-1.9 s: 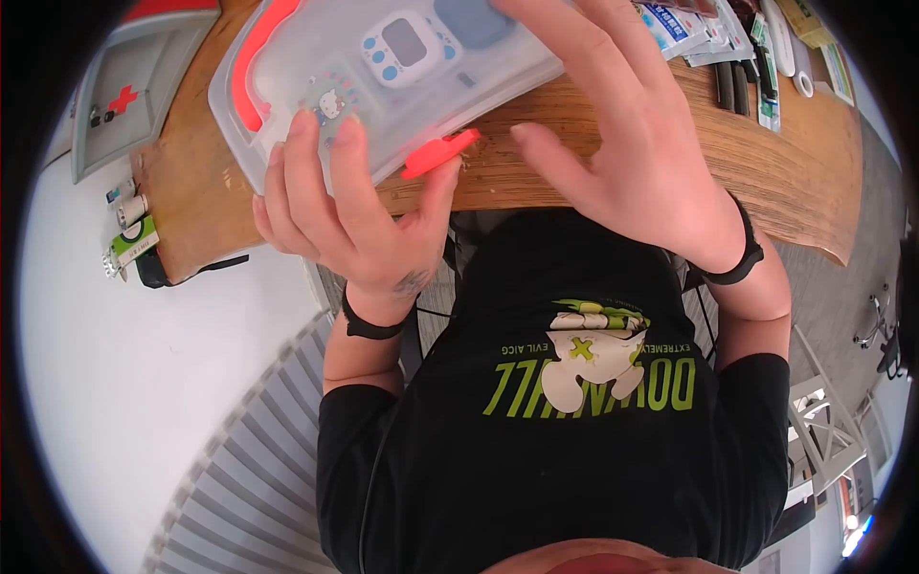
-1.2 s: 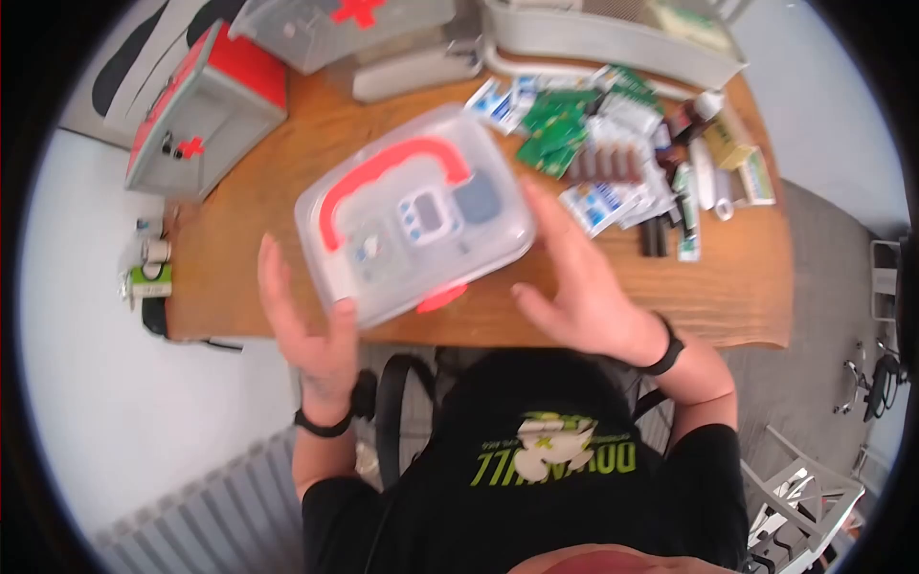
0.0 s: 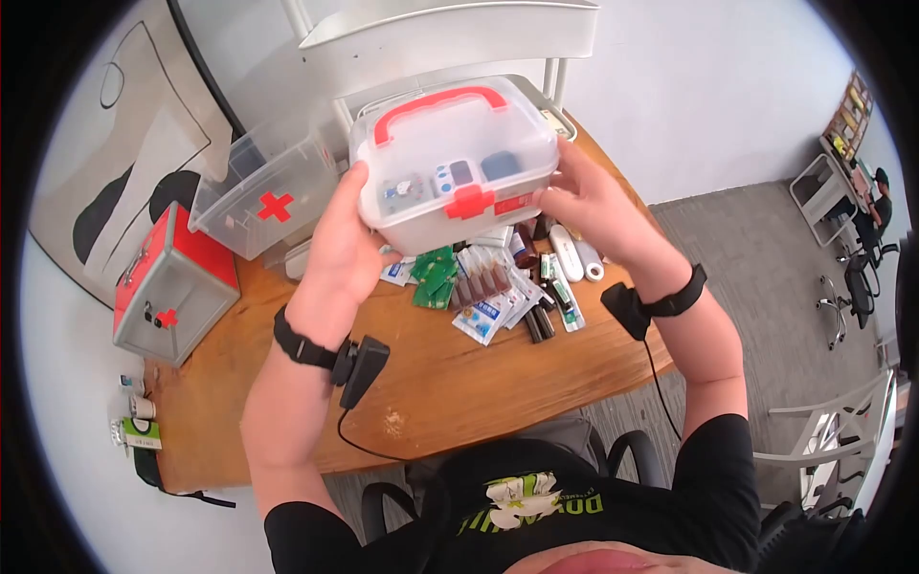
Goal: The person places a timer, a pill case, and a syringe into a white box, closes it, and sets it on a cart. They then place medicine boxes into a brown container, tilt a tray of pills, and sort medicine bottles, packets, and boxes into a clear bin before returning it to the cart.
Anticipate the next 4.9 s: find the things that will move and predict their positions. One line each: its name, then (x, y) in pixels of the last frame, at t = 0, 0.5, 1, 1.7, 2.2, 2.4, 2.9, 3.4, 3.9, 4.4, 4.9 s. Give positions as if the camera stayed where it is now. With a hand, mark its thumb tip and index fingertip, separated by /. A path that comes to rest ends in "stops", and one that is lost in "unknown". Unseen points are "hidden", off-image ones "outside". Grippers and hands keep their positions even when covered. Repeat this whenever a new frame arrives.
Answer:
white first-aid box with red handle: (454, 161) (482, 112) (486, 89) (486, 102) (498, 95) (499, 95) (490, 101) stops
clear plastic bin with red cross: (267, 189) (267, 189) (267, 189) (267, 189) (267, 189) (267, 189) (267, 189) (267, 189) (288, 194) (306, 308) (347, 361)
left hand: (355, 164)/(393, 166) (422, 86)/(431, 104) (433, 76)/(441, 75) (453, 78)/(446, 87) (486, 89)/(466, 72) (483, 91)/(460, 71) (503, 154)/(491, 124) (271, 204)/(249, 168) (244, 203)/(231, 191) (238, 379)/(224, 367) (325, 440)/(323, 424)
right hand: (536, 194)/(533, 142) (543, 110)/(537, 96) (532, 76)/(523, 69) (528, 97)/(526, 100) (555, 112)/(552, 88) (613, 162)/(604, 128) (603, 249)/(591, 225) (610, 240)/(597, 219) (616, 239)/(602, 221) (601, 251)/(585, 234) (567, 253)/(556, 243)

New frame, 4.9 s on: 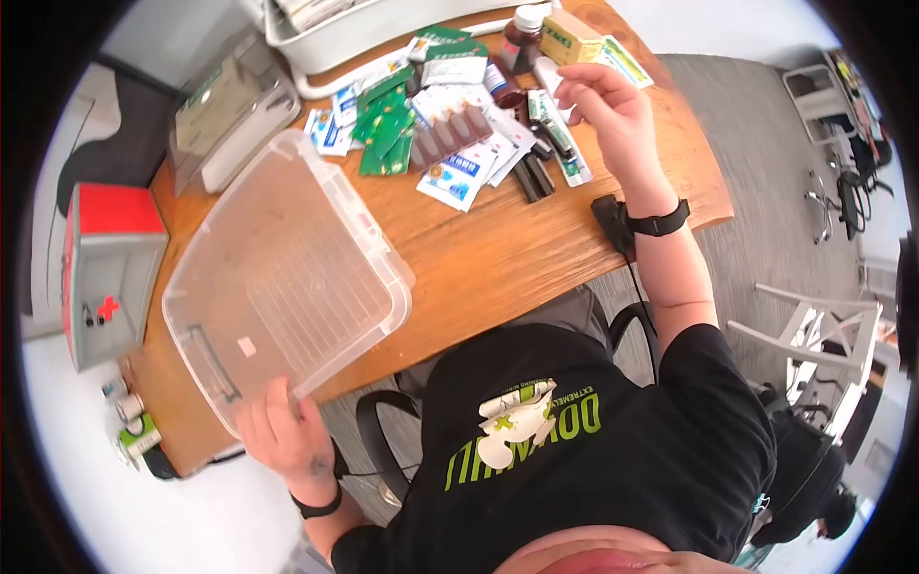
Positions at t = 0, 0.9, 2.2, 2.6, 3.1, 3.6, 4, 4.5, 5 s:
clear plastic bin with red cross: (287, 280) (299, 298) (347, 269) (347, 262) (333, 264) (337, 266) (344, 267) (326, 267) (324, 266)
brown bottle with orange-and-white label: (521, 39) (521, 39) (524, 34) outside (319, 192) (326, 201) (332, 200) (333, 184) (333, 184)
left hand: (290, 391)/(280, 377) (181, 290)/(197, 265) (206, 270)/(224, 252) (209, 271)/(221, 250) (203, 283)/(213, 253) (205, 276)/(216, 251) (212, 270)/(220, 249) (225, 268)/(218, 255) (222, 271)/(227, 263)
right hand: (573, 87)/(556, 75) (607, 61)/(595, 50) (525, 20)/(537, 6) outside (319, 180)/(286, 180) (323, 173)/(307, 177) (318, 179)/(312, 178) (422, 30)/(396, 2) (476, 64)/(489, 50)

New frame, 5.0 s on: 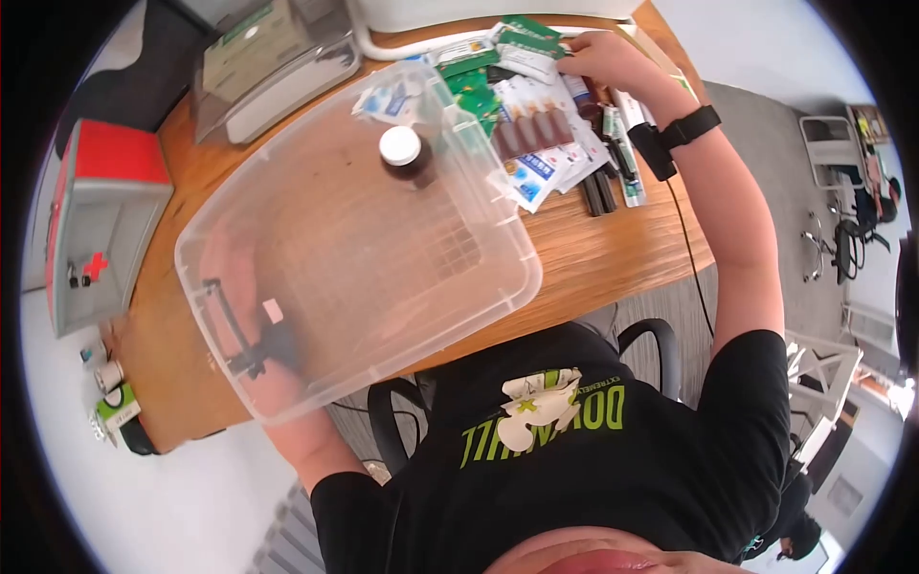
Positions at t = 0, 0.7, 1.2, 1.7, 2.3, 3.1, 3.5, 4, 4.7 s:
clear plastic bin with red cross: (356, 244) (384, 242) (389, 240) (389, 242) (386, 244) (311, 259) (315, 259) (324, 255) (340, 254)
brown bottle with blue-and-white label: (582, 90) outside (404, 217) (397, 218) (440, 193) stops
left hand: (239, 235)/(244, 227) (236, 234)/(244, 217) (223, 232)/(238, 210) (223, 238)/(235, 213) (250, 233)/(245, 217) (206, 237)/(218, 215) (207, 241)/(220, 217) (209, 240)/(220, 220) (228, 228)/(224, 215)
right hand: (561, 66)/(569, 54) outside (439, 218)/(377, 215) (424, 201)/(405, 197) (619, 82)/(614, 61) (650, 140)/(653, 131) (641, 161)/(645, 156) (635, 165)/(640, 163) (648, 158)/(650, 156)

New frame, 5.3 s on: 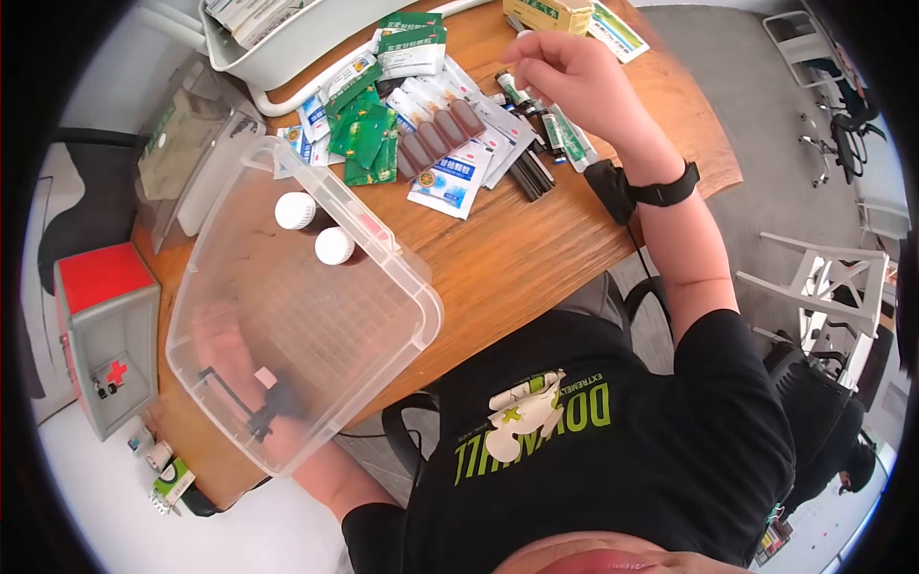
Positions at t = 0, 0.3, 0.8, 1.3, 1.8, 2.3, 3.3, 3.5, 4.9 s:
clear plastic bin with red cross: (302, 304) (288, 327) (294, 315) (290, 314) (255, 333) (237, 306) stops
open yellow medicine carton: (549, 13) (549, 13) (549, 13) (549, 13) (549, 13) (536, 10) (517, 43) (512, 38) (503, 31)
left hand: (198, 327)/(202, 306) (200, 350)/(202, 323) (192, 355)/(160, 301) (209, 240)/(211, 201) (175, 274)/(171, 237) (224, 364)/(193, 291) (304, 348)/(284, 328) (286, 338)/(261, 317) (470, 279)/(469, 231)
right hand: (523, 64)/(505, 61) (539, 63)/(522, 60) (543, 51)/(529, 48) (539, 59)/(523, 56) (615, 22)/(611, 13) (560, 45)/(562, 14) (566, 44)/(565, 40) (572, 38)/(572, 32) (509, 98)/(499, 90)

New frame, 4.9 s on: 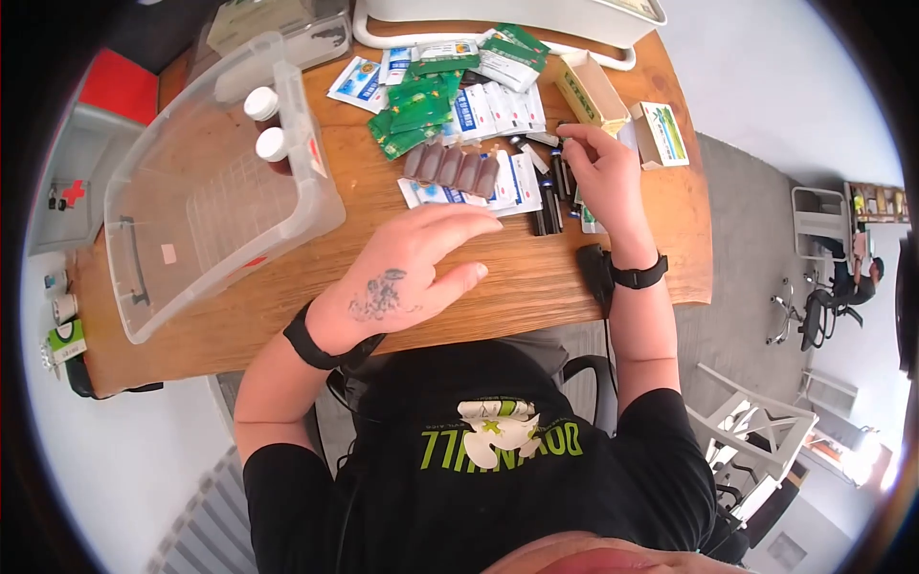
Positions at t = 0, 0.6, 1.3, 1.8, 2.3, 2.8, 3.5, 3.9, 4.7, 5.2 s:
small white spray bottle: hidden hidden hidden (541, 102) (493, 178) (399, 287) (266, 190) (279, 186) (306, 178) (299, 179)
left hand: (472, 270)/(495, 228) (454, 258)/(469, 238) (452, 247)/(468, 229) (451, 251)/(467, 231) (470, 277)/(466, 213) (374, 331)/(373, 283) (249, 195)/(257, 168) (286, 191)/(293, 166) (278, 193)/(287, 160) (308, 262)/(322, 199)
right hand: (569, 145)/(564, 134) (536, 104)/(543, 98) (519, 95)/(543, 81) (547, 109)/(565, 92) (517, 211)/(521, 148) (509, 262)/(515, 196) (529, 171)/(525, 142) (534, 166)/(532, 141) (597, 125)/(596, 114) (572, 140)/(575, 128)

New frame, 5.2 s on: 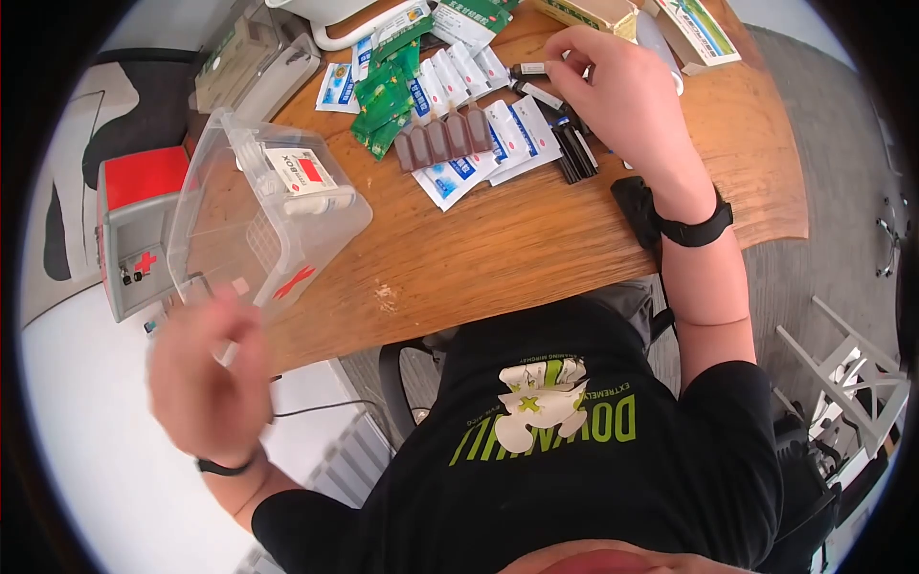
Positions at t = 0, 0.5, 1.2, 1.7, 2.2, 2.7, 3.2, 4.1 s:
long green-and-white packet: (568, 77) (568, 77) (568, 77) (568, 77) (568, 77) (568, 77) (568, 77) (637, 156)
left hand: (262, 317)/(238, 284) (475, 208)/(480, 171) (459, 203)/(456, 177) (461, 201)/(463, 174) (460, 198)/(460, 171) (463, 204)/(460, 181) (466, 211)/(465, 188) (455, 210)/(452, 186)
right hand: (556, 67)/(556, 50) (592, 40)/(558, 10) (619, 20)/(598, 14) (690, 31)/(662, 6) (664, 20)/(640, 4) (643, 23)/outside (638, 139)/(650, 122) (660, 86)/(674, 85)

